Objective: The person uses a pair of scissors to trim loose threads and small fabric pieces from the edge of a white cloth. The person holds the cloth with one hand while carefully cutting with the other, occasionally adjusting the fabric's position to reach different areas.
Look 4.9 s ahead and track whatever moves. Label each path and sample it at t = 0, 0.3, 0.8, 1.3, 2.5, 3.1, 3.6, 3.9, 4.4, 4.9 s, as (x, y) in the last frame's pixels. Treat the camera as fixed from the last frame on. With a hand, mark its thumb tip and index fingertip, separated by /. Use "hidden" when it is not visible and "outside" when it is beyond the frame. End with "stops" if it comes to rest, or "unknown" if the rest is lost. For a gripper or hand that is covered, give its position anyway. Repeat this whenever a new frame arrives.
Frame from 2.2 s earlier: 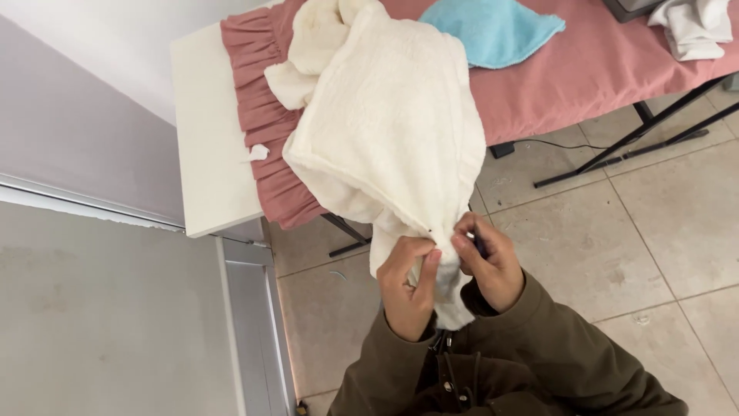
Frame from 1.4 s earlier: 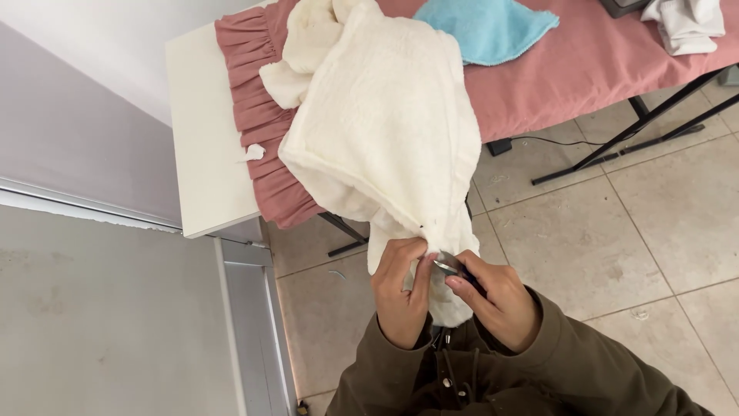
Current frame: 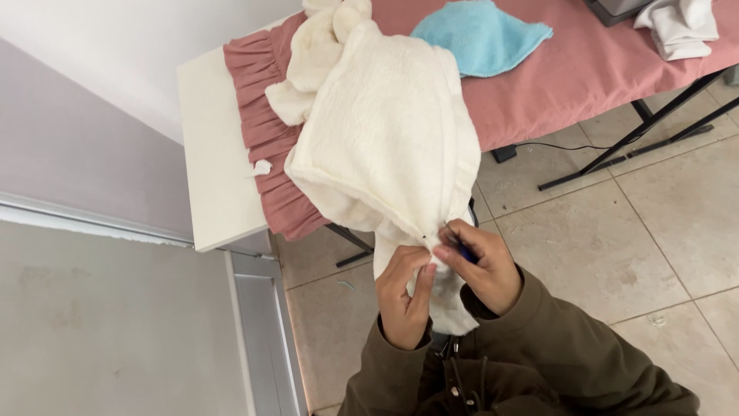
small dark thread scissors: (462, 246) (472, 236) (473, 240) (458, 269) (491, 242) (463, 234) (483, 241) (450, 262) (444, 258) (437, 253)
left hand: (432, 263)/(433, 259) (416, 256)/(423, 253) (434, 248)/(434, 249) (430, 253)/(425, 245) (439, 259)/(435, 250) (421, 245)/(423, 242) (428, 245)/(427, 247) (424, 249)/(425, 241) (418, 255)/(417, 240) (420, 256)/(421, 247)
right hand: (439, 250)/(443, 249) (452, 237)/(450, 240) (455, 237)/(454, 240) (447, 277)/(449, 268) (459, 252)/(471, 229) (442, 238)/(442, 239) (466, 246)/(464, 235) (439, 270)/(442, 270) (434, 264)/(439, 272) (435, 259)/(439, 277)

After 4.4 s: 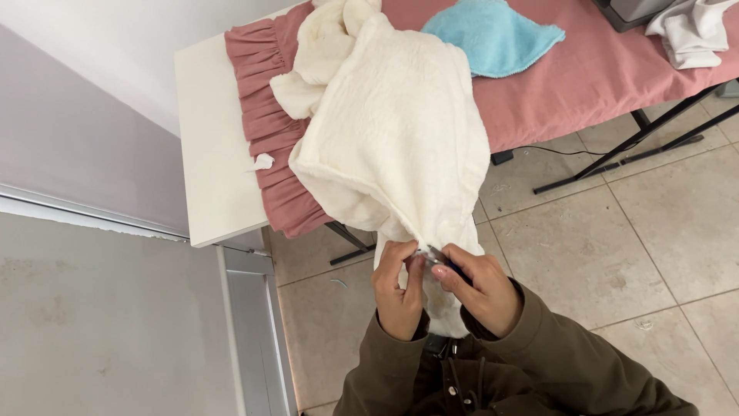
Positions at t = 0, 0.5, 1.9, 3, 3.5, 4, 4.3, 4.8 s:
small dark thread scissors: (446, 262) (439, 257) (436, 258) (471, 234) (466, 241) (449, 265) (443, 262) (443, 263)
right hand: (435, 268)/(440, 275) (437, 263)/(440, 281) (437, 262)/(445, 283) (449, 224)/(454, 239) (444, 237)/(450, 238) (441, 274)/(443, 265) (437, 268)/(443, 271) (438, 271)/(441, 273)

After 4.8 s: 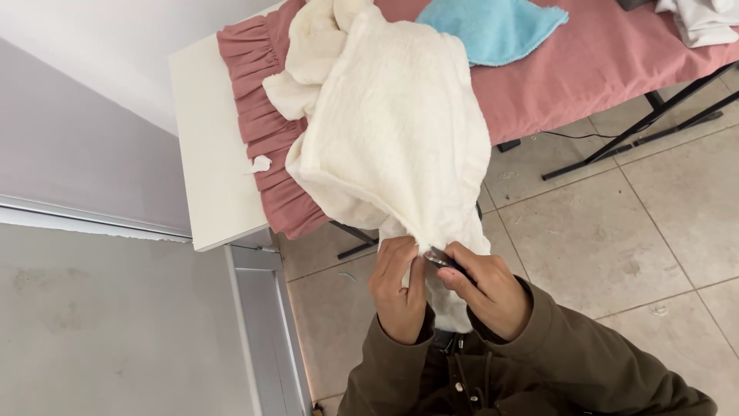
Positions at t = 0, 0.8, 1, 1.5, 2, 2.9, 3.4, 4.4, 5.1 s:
small dark thread scissors: (446, 261) (481, 246) (453, 229) (454, 228) (453, 222) (446, 252) (446, 249) (468, 218) (456, 243)
left hand: (423, 254)/(421, 244) (424, 257)/(424, 251) (428, 256)/(432, 253) (419, 233)/(412, 232) (415, 231)/(422, 236) (415, 241)/(420, 241) (423, 248)/(427, 248) (415, 236)/(419, 237) (417, 231)/(419, 232)
right hand: (440, 269)/(444, 272) (448, 256)/(456, 250) (429, 239)/(433, 238) (434, 227)/(439, 236) (437, 223)/(436, 213) (434, 259)/(438, 256) (439, 251)/(446, 265) (446, 214)/(455, 226) (441, 254)/(443, 238)

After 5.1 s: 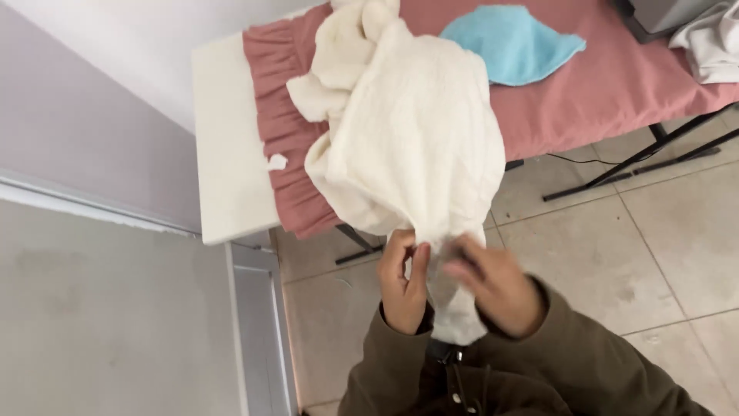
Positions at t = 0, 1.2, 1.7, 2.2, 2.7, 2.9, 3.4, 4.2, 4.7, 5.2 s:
small dark thread scissors: (462, 258) (442, 251) (474, 243) (467, 231) (469, 235) (469, 234) (455, 268) (450, 261) (452, 267) (448, 262)
left hand: (425, 243)/(426, 243) (425, 251)/(429, 244) (427, 254)/(430, 250) (422, 253)/(429, 254) (422, 242)/(427, 252) (426, 248)/(428, 253) (425, 253)/(424, 250) (430, 258)/(431, 254) stops
right hand: (447, 267)/(449, 252) (443, 255)/(441, 275) (461, 250)/(464, 254) (448, 226)/(442, 228) (448, 233)/(453, 248) (450, 240)/(453, 241) (443, 275)/(448, 276) (449, 266)/(447, 286) (451, 274)/(454, 293) (449, 267)/(435, 278)

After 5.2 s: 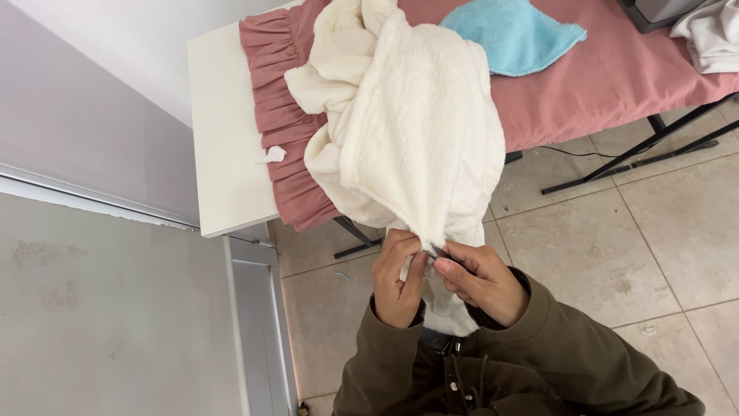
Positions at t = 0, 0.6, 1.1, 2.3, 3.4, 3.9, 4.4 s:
small dark thread scissors: (442, 254) (484, 232) (473, 219) (447, 255) (461, 220) (456, 228) (454, 257)
left hand: (423, 253)/(426, 246) (422, 249)/(426, 250) (412, 240)/(419, 240) (417, 244)/(421, 243) (424, 243)/(425, 242) (424, 228)/(423, 238) (419, 239)/(419, 245)
right hand: (443, 259)/(429, 270) (450, 242)/(460, 236) (448, 214)/(447, 216) (433, 262)/(444, 263) (440, 217)/(458, 231) (437, 227)/(452, 240) (438, 269)/(441, 256)

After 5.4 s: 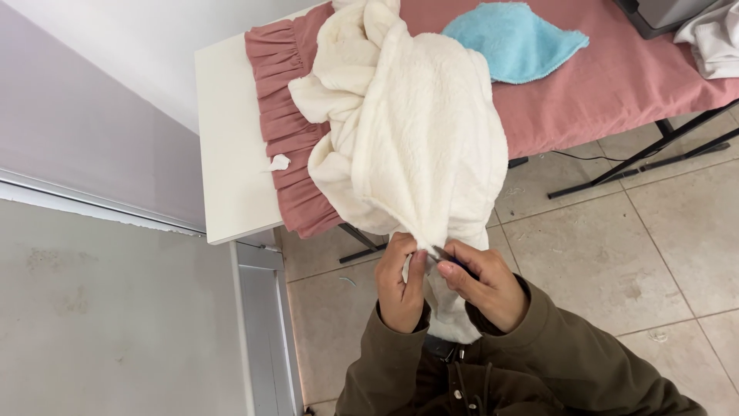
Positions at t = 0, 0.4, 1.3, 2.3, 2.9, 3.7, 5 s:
small dark thread scissors: (450, 259) (450, 258) (446, 249) (449, 251) (472, 215) (484, 232) (448, 244)
left hand: (423, 250)/(425, 247) (424, 250)/(426, 247) (428, 249)/(429, 246) (428, 252)/(428, 252) (422, 244)/(426, 246) (431, 233)/(426, 235) (418, 239)/(419, 231)
right hand: (443, 264)/(446, 277) (443, 262)/(445, 278) (448, 256)/(430, 252) (458, 254)/(459, 277) (451, 209)/(458, 220) (464, 235)/(468, 221) (436, 250)/(443, 253)

